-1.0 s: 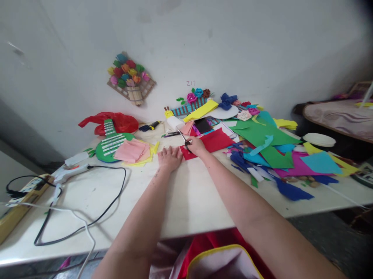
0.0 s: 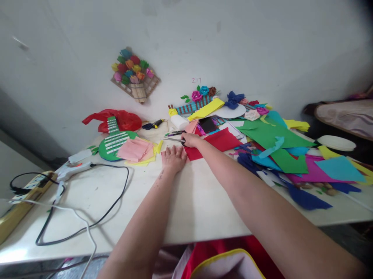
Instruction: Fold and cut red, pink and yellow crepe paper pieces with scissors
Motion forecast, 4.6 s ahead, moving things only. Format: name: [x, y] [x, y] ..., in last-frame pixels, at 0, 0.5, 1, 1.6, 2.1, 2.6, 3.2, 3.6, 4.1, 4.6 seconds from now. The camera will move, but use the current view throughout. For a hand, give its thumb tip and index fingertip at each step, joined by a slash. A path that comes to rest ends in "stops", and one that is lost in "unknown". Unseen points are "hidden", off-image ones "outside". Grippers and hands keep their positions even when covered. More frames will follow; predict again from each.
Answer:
black-handled scissors: [179, 141] [179, 142] [178, 140] [177, 135] [183, 129] [190, 140] [190, 142] [190, 142] [189, 135] [178, 136]
right hand: [183, 144]/[182, 139] [183, 144]/[181, 140] [182, 144]/[180, 140] [182, 139]/[179, 135] [185, 134]/[185, 129] [187, 143]/[188, 143] [188, 147]/[189, 147] [188, 147]/[189, 147] [190, 141]/[190, 137] [183, 141]/[180, 136]

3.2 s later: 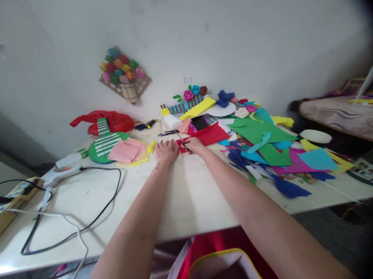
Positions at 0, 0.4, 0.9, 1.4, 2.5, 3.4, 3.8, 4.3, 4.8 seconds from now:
black-handled scissors: [183, 141] [183, 141] [181, 134] [171, 135] [169, 136] [169, 133] [168, 133] [177, 130] [187, 146]
left hand: [179, 146]/[173, 140] [179, 146]/[176, 147] [179, 146]/[175, 149] [179, 146]/[175, 149] [178, 146]/[175, 148] [177, 144]/[175, 147] [176, 142]/[174, 145] [177, 144]/[175, 145] [176, 146]/[175, 140]
right hand: [181, 146]/[182, 146] [181, 146]/[182, 146] [183, 140]/[182, 136] [176, 140]/[173, 135] [174, 140]/[171, 137] [175, 137]/[171, 133] [173, 135]/[169, 133] [175, 134]/[177, 132] [177, 143]/[185, 149]

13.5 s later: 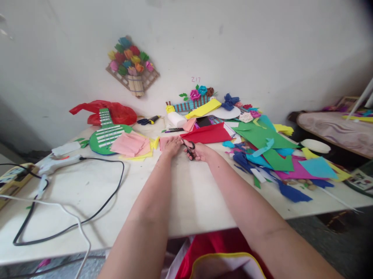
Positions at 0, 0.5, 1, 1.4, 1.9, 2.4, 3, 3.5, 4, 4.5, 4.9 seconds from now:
right hand: [185, 139]/[186, 151] [185, 139]/[186, 151] [185, 138]/[186, 151] [185, 138]/[186, 151] [183, 139]/[186, 150] [181, 141]/[185, 150] [180, 142]/[185, 150] [178, 141]/[183, 149] [177, 145]/[182, 151] [176, 142]/[183, 148] [176, 142]/[183, 149]

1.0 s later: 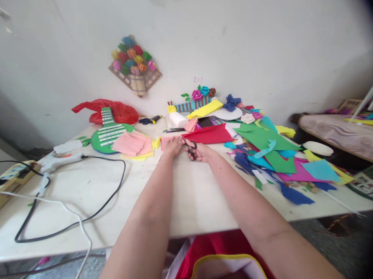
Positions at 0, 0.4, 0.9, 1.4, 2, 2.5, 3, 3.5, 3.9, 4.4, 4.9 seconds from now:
right hand: [187, 138]/[188, 151] [186, 138]/[187, 151] [185, 139]/[187, 150] [183, 141]/[186, 150] [182, 142]/[186, 150] [180, 141]/[185, 149] [179, 145]/[184, 151] [178, 142]/[185, 148] [178, 142]/[184, 149] [178, 144]/[184, 150] [181, 142]/[186, 149]

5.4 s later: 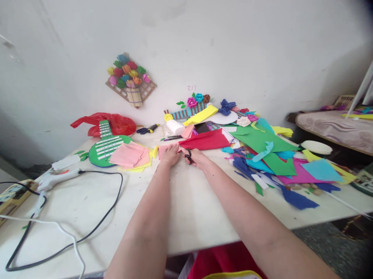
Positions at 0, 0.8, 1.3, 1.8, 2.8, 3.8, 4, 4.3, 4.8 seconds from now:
right hand: [181, 147]/[184, 156] [173, 149]/[180, 154] [173, 148]/[179, 153] [175, 148]/[180, 155] [174, 146]/[178, 151] [176, 146]/[179, 152] [177, 146]/[181, 153] [177, 145]/[181, 152] [182, 143]/[183, 154]

